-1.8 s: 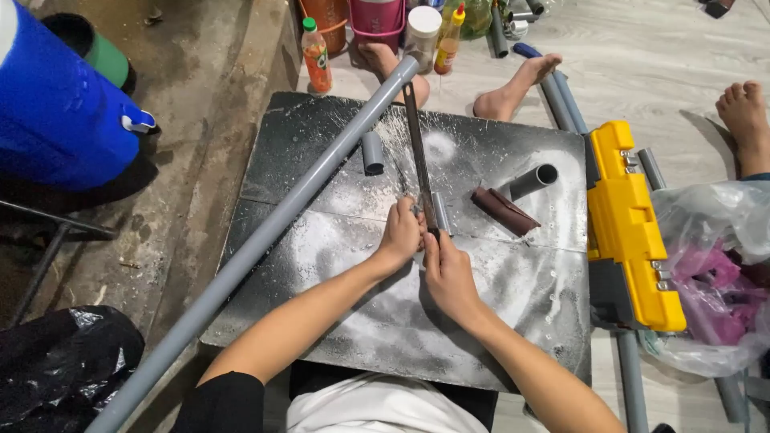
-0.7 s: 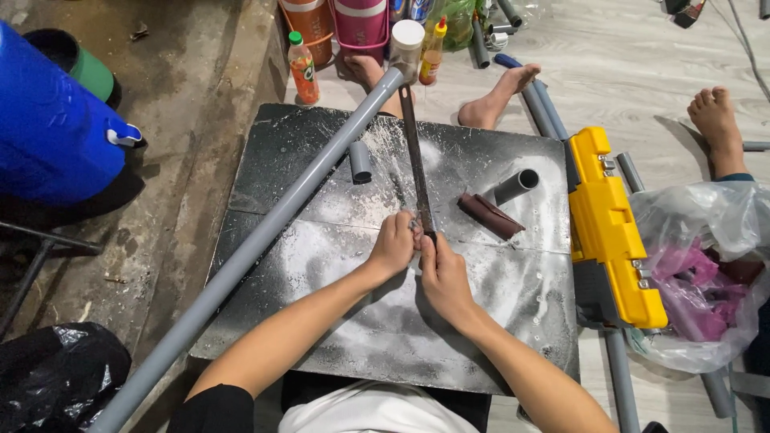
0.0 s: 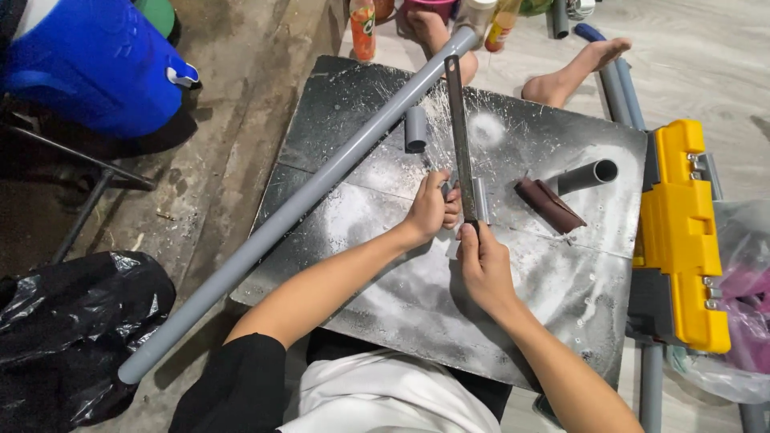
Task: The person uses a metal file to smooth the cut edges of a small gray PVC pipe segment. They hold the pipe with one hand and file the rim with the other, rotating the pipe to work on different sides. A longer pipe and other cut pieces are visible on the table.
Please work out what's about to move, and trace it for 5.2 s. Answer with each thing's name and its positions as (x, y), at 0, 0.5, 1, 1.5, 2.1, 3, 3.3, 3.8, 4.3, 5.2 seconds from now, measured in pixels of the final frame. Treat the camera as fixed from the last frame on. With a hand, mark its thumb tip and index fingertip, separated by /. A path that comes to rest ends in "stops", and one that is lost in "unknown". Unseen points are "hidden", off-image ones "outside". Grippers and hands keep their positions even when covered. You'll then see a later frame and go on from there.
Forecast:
long metal file: (461, 143) (460, 144) (461, 144) (459, 145) (486, 143) (474, 138) (473, 141) (472, 141) (476, 142) (481, 141)
small gray PVC piece: (446, 189) (447, 190) (448, 191) (448, 193) (466, 207) (456, 199) (455, 199) (457, 197) (459, 205) (460, 203)
left hand: (448, 169)/(445, 195) (448, 171)/(449, 197) (447, 169)/(450, 198) (449, 174)/(450, 200) (466, 190)/(477, 219) (458, 179)/(457, 206) (460, 180)/(456, 206) (462, 181)/(459, 207) (462, 189)/(467, 212) (465, 188)/(455, 213)

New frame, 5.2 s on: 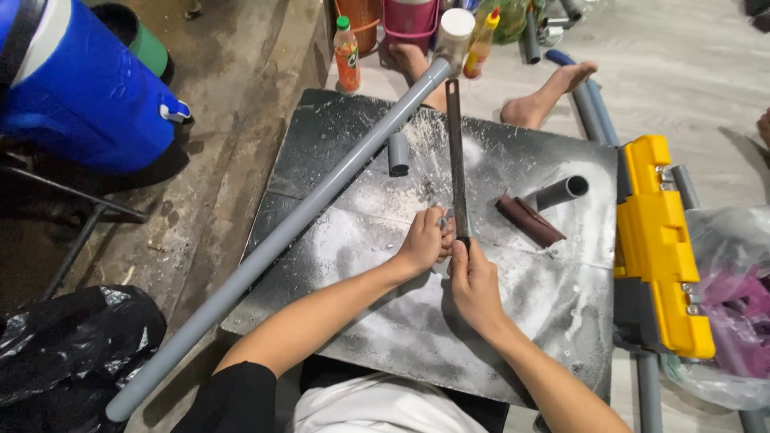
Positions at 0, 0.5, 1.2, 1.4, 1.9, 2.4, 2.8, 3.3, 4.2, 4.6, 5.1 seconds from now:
long metal file: (457, 164) (457, 164) (458, 161) (454, 160) (453, 162) (461, 161) (460, 161) (446, 170) (451, 163) (443, 173) (440, 174)
small gray PVC piece: (443, 223) (441, 222) (441, 223) (441, 223) (443, 223) (447, 226) (447, 226) (433, 207) (438, 212) (431, 207) (429, 206)
left hand: (447, 208)/(438, 233) (446, 208)/(439, 233) (447, 206)/(443, 232) (444, 204)/(444, 230) (446, 204)/(447, 231) (448, 210)/(447, 238) (447, 211)/(449, 237) (431, 190)/(437, 218) (438, 197)/(442, 221) (430, 192)/(435, 218) (428, 191)/(431, 215)
right hand: (456, 243)/(447, 263) (456, 241)/(448, 264) (458, 244)/(447, 263) (455, 244)/(446, 264) (456, 245)/(447, 263) (457, 243)/(448, 263) (456, 244)/(447, 263) (447, 250)/(440, 266) (450, 245)/(442, 264) (444, 251)/(438, 267) (444, 254)/(438, 270)

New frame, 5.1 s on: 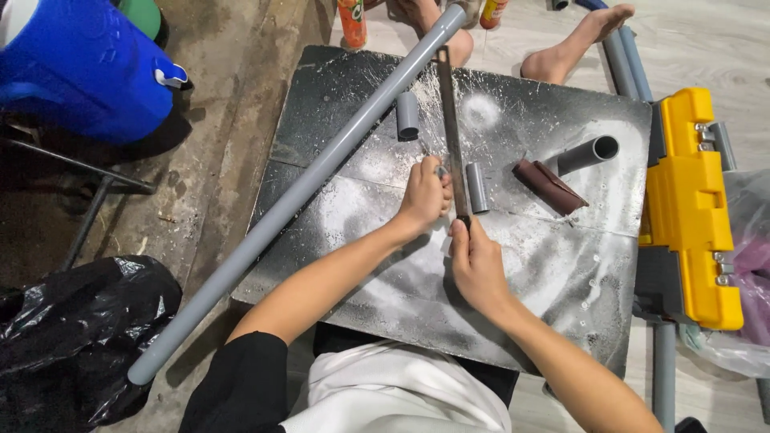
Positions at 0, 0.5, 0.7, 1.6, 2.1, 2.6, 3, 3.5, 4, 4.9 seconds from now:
long metal file: (452, 136) (460, 130) (458, 131) (468, 126) (482, 116) (531, 100) (466, 124) (458, 130) (463, 129) (472, 125)
small gray PVC piece: (440, 172) (448, 178) (446, 181) (454, 182) (463, 193) (464, 205) (447, 188) (444, 184) (450, 186) (455, 186)
left hand: (440, 156)/(442, 181) (448, 162)/(448, 189) (449, 164)/(448, 191) (455, 169)/(456, 198) (461, 182)/(470, 211) (468, 184)/(462, 225) (450, 169)/(448, 193) (447, 165)/(445, 192) (451, 168)/(452, 196) (456, 169)/(457, 198)
right hand: (456, 222)/(449, 240) (459, 217)/(452, 234) (461, 215)/(452, 236) (466, 212)/(456, 234) (471, 205)/(461, 226) (506, 199)/(487, 210) (469, 220)/(456, 232) (463, 222)/(452, 236) (465, 221)/(453, 236) (468, 218)/(458, 233)

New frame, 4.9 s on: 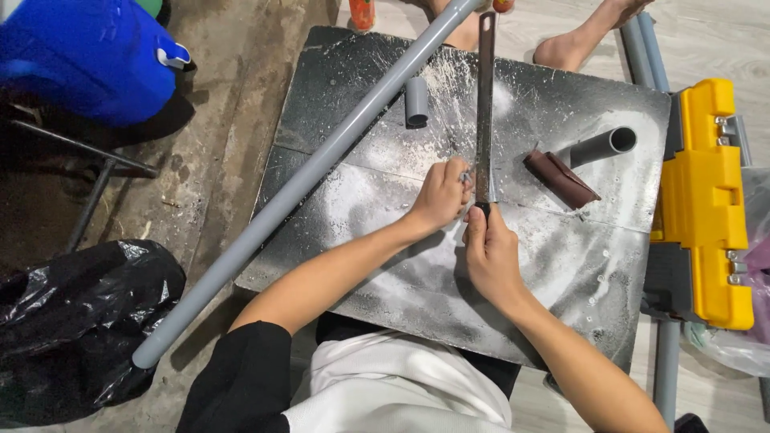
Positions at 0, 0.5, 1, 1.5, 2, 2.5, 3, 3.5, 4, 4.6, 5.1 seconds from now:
long metal file: (485, 113) (478, 114) (473, 118) (477, 114) (477, 112) (482, 108) (477, 109) (469, 117) (477, 113) (482, 117) (477, 113)
small gray PVC piece: (464, 177) (462, 182) (455, 171) (459, 171) (460, 171) (463, 179) (461, 173) (453, 161) (458, 171) stops
left hand: (466, 159)/(465, 189) (462, 166)/(464, 193) (456, 156)/(456, 186) (459, 156)/(462, 183) (459, 154)/(463, 181) (462, 163)/(463, 195) (458, 159)/(467, 191) (451, 147)/(457, 181) (457, 155)/(461, 186) (460, 157)/(464, 191) (458, 164)/(466, 194)

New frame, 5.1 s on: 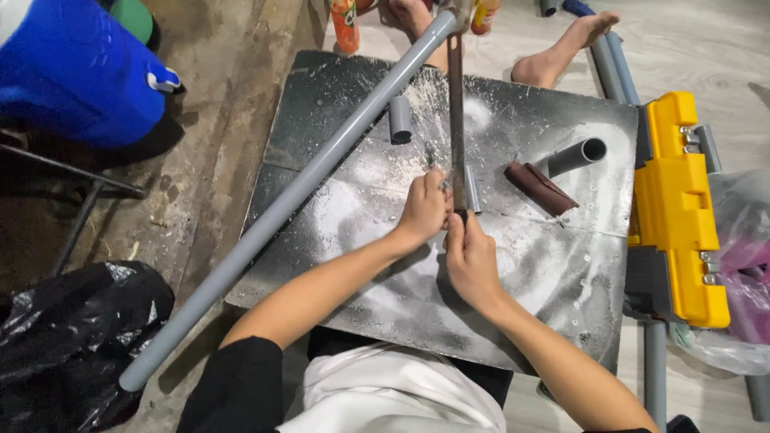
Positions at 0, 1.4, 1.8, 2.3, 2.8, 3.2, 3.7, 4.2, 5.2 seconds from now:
long metal file: (457, 125) (444, 139) (456, 126) (462, 120) (458, 130) (505, 114) (514, 103) (550, 103) (475, 148)
small gray PVC piece: (444, 185) (435, 173) (444, 186) (448, 180) (445, 182) (447, 176) (475, 201) (480, 192) (439, 159)
left hand: (443, 174)/(451, 203) (432, 159)/(440, 185) (443, 172)/(451, 200) (447, 166)/(452, 194) (446, 166)/(448, 196) (445, 157)/(444, 192) (468, 186)/(457, 202) (474, 188)/(468, 192) (440, 164)/(447, 164)
right hand: (452, 216)/(445, 236) (446, 229)/(439, 246) (454, 217)/(445, 242) (457, 216)/(447, 237) (454, 222)/(443, 242) (482, 203)/(470, 221) (493, 191)/(492, 224) (506, 192)/(494, 196) (507, 188)/(513, 186)

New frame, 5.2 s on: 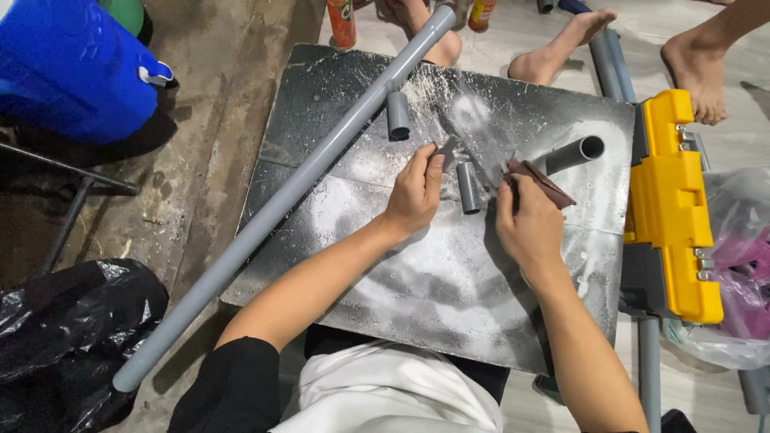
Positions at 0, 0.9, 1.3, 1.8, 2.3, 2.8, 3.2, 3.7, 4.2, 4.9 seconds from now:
small gray PVC piece: (438, 154) (465, 172) (476, 178) (475, 187) (471, 190) (466, 189) stops
folded brown sandpaper: (545, 186) (534, 175) (511, 196) (506, 195) (491, 192) (488, 191) (488, 192) (485, 197) stops
left hand: (439, 158)/(446, 159) (466, 171)/(467, 182) (469, 179)/(471, 185) (467, 188)/(474, 192) (467, 187)/(480, 189) (457, 192)/(473, 195) (457, 196)/(475, 193) (452, 198)/(476, 201) (453, 200)/(477, 201) (448, 196)/(475, 192)
right hand: (505, 183)/(511, 181) (522, 174)/(541, 169) (490, 198)/(499, 175) (517, 177)/(501, 175) (511, 180)/(491, 186) (500, 183)/(487, 189) (489, 190)/(479, 190) (486, 189)/(482, 195) (484, 197)/(478, 198) (485, 189)/(481, 192)

